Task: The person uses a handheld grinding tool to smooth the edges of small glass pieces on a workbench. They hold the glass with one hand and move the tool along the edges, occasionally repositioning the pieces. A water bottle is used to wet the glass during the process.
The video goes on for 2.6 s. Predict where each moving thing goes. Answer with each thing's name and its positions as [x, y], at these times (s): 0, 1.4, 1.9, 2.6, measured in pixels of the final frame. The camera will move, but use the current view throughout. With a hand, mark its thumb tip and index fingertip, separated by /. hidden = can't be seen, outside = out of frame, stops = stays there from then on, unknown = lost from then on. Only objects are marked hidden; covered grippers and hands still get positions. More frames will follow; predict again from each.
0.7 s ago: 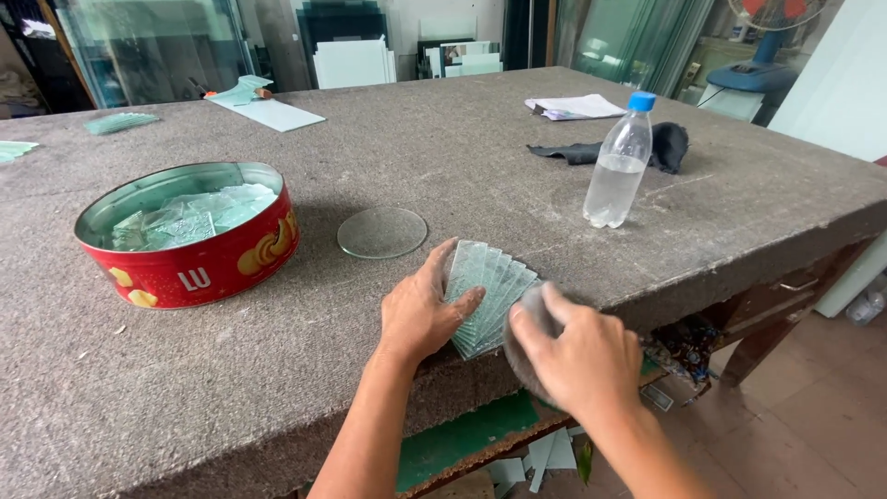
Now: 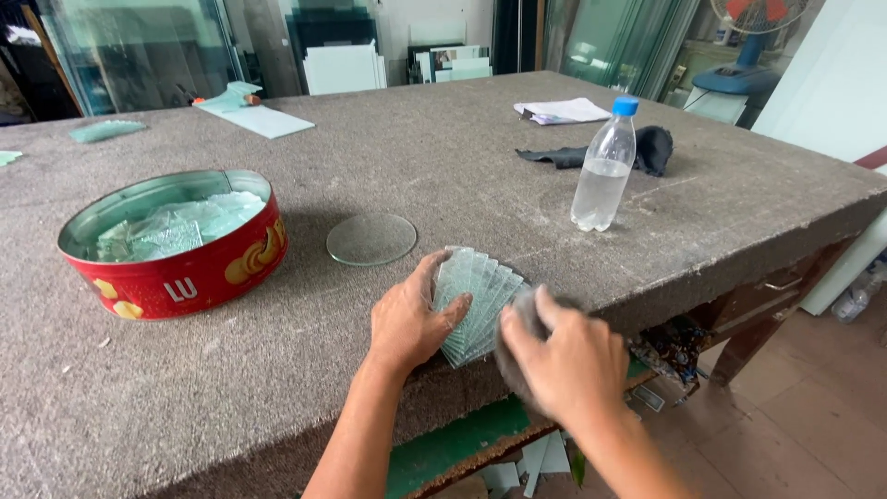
round gray grinding disc: [531, 349] [531, 357] [526, 362] [567, 331]
right hand: [503, 297]/[539, 294] [511, 321]/[543, 304] [498, 323]/[531, 300] [545, 294]/[577, 285]

